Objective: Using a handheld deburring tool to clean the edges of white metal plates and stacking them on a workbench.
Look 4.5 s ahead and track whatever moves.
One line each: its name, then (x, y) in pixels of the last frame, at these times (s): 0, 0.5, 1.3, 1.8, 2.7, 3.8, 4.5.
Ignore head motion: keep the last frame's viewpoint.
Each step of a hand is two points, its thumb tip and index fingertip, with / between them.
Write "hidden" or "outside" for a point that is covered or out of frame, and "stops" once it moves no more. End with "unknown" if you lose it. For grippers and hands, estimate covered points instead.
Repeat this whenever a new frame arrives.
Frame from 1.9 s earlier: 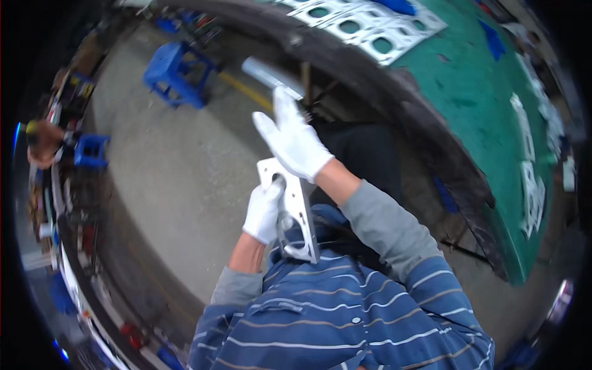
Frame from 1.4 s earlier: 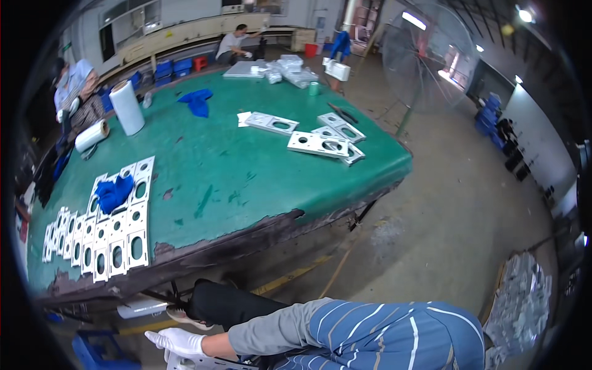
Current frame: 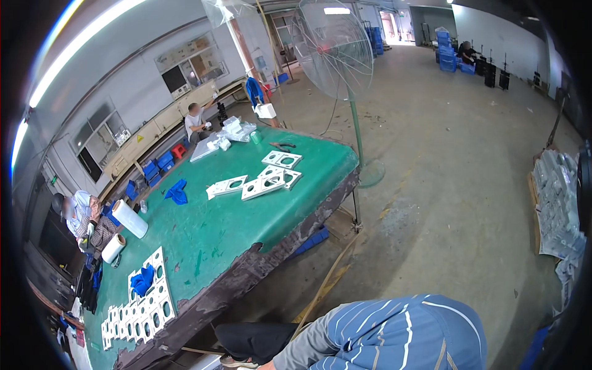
left hand: (221, 329)/(229, 321) outside outside outside outside outside outside
right hand: outside outside outside outside/(267, 367) outside outside outside

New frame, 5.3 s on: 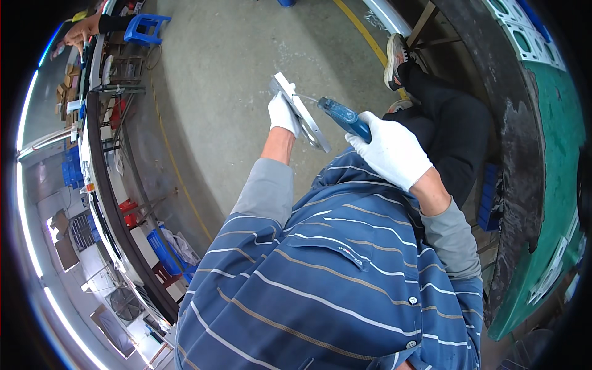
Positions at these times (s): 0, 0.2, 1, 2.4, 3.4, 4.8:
white metal plate with holes: (301, 112) (302, 112) (293, 111) (291, 93) (301, 102) (301, 106)
blue handheld tool with thin nozzle: (346, 119) (347, 120) (358, 129) (343, 145) (332, 140) (328, 147)
left hand: (283, 89)/(291, 85) (284, 90)/(293, 85) (286, 85)/(291, 84) (287, 80)/(276, 76) (288, 81)/(279, 81) (290, 89)/(281, 83)
right hand: (356, 136)/(364, 131) (355, 137)/(364, 130) (369, 148)/(374, 139) (363, 156)/(367, 148) (357, 149)/(357, 141) (355, 160)/(351, 145)

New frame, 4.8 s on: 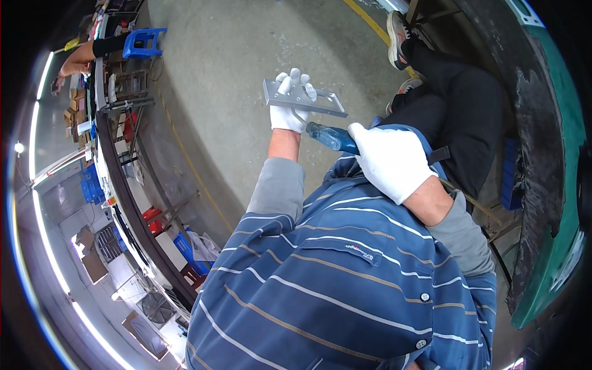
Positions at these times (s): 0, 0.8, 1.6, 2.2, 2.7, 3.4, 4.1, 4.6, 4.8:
white metal plate with holes: (304, 98) (305, 97) (293, 96) (289, 95) (290, 94) (297, 100) (302, 107) stops
blue handheld tool with thin nozzle: (334, 138) (330, 135) (355, 144) (350, 140) (353, 140) (337, 147) (331, 124) (349, 133) (346, 138)
left hand: (291, 83)/(281, 78) (286, 78)/(284, 76) (271, 78)/(273, 77) (266, 78)/(268, 76) (267, 78)/(269, 75) (287, 86)/(283, 69) (292, 98)/(299, 73) (286, 97)/(295, 73) (283, 93)/(294, 71)
right hand: (363, 149)/(357, 133) (358, 140)/(357, 127) (381, 151)/(376, 135) (377, 151)/(372, 131) (380, 151)/(374, 131) (368, 152)/(363, 135) (358, 134)/(359, 121) (370, 140)/(375, 134) (369, 145)/(374, 135)

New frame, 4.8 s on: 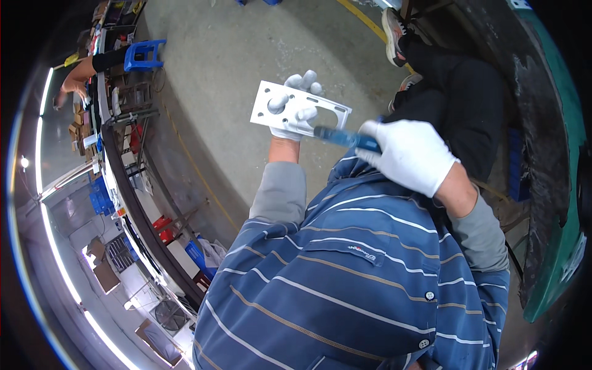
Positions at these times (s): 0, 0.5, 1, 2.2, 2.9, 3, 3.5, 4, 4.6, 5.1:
white metal plate with holes: (300, 110) (280, 61) (451, 62) hidden hidden hidden hidden hidden hidden hidden
white metal plate with holes: hidden hidden hidden hidden hidden hidden (359, 61) (278, 60) (275, 82) (284, 85)
blue handheld tool with thin nozzle: (348, 139) (386, 103) (408, 108) (408, 108) (408, 108) (408, 109) (405, 111) (367, 105) (381, 124) (351, 156)
left hand: (284, 98)/(292, 76) (264, 48)/(266, 28) (439, 35)/(469, 51) (517, 60)/(525, 39) (525, 126)/(524, 73) (524, 114)/(515, 66) (336, 41)/(359, 29) (236, 50)/(282, 24) (247, 70)/(279, 50) (263, 68)/(280, 60)
right hand: (371, 144)/(375, 134) (391, 102)/(402, 80) (480, 105)/(463, 118) unknown

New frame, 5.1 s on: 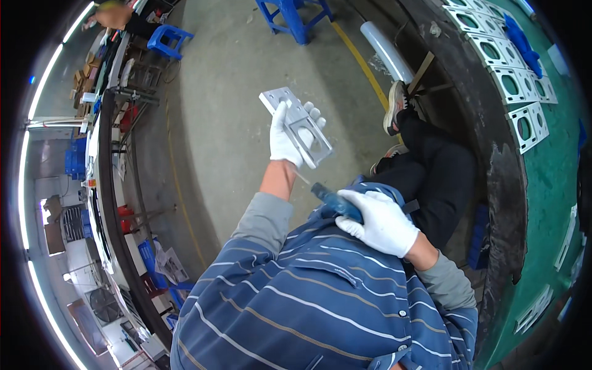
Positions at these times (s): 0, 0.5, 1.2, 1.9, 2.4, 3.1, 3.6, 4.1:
white metal plate with holes: (296, 127) (282, 139) (292, 141) (300, 144) (301, 148) (311, 147) (313, 146) (319, 163)
blue handheld tool with thin nozzle: (337, 203) (338, 187) (342, 168) (338, 160) (337, 160) (342, 164) (378, 179) (375, 189)
left hand: (282, 105)/(297, 102) (282, 122)/(276, 122) (299, 125)/(284, 121) (309, 130)/(295, 126) (309, 132)/(300, 125) (308, 124)/(315, 124) (307, 119)/(322, 113) (313, 123)/(318, 122)
right hand: (346, 218)/(346, 189) (342, 202)/(353, 192) (345, 185)/(355, 179) (339, 178)/(351, 175) (338, 178)/(351, 174) (343, 180)/(355, 176) (371, 193)/(380, 185) (373, 203)/(378, 192)

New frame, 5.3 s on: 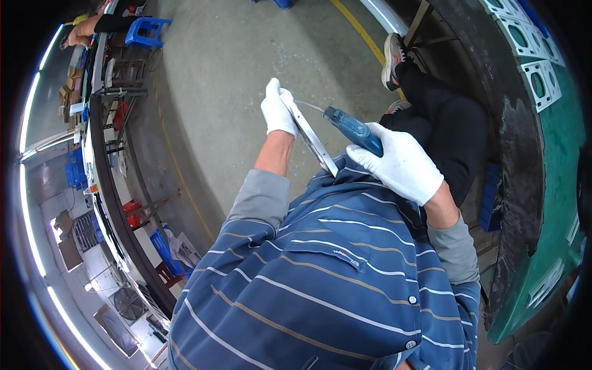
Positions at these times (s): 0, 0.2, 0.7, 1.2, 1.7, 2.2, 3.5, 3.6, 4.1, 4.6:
white metal plate with holes: (308, 132) (299, 125) (292, 121) (285, 117) (289, 121) (302, 141) (302, 135) stops
blue handheld tool with thin nozzle: (354, 130) (351, 137) (345, 139) (356, 154) (373, 168) (383, 165) (347, 159) (348, 162) (380, 126) (375, 128)
left hand: (270, 82)/(284, 93) (256, 76)/(272, 89) (250, 74)/(267, 89) (239, 71)/(256, 83) (251, 73)/(267, 86) (265, 97)/(295, 97) (287, 104)/(309, 102) (290, 104)/(304, 105) stops
right hand: (353, 149)/(364, 143) (350, 157)/(362, 150) (345, 157)/(357, 151) (356, 169)/(366, 162) (372, 183)/(379, 176) (381, 181)/(388, 178) (347, 179)/(358, 171) (351, 180)/(361, 171) (377, 138)/(382, 155) (373, 139)/(378, 159)

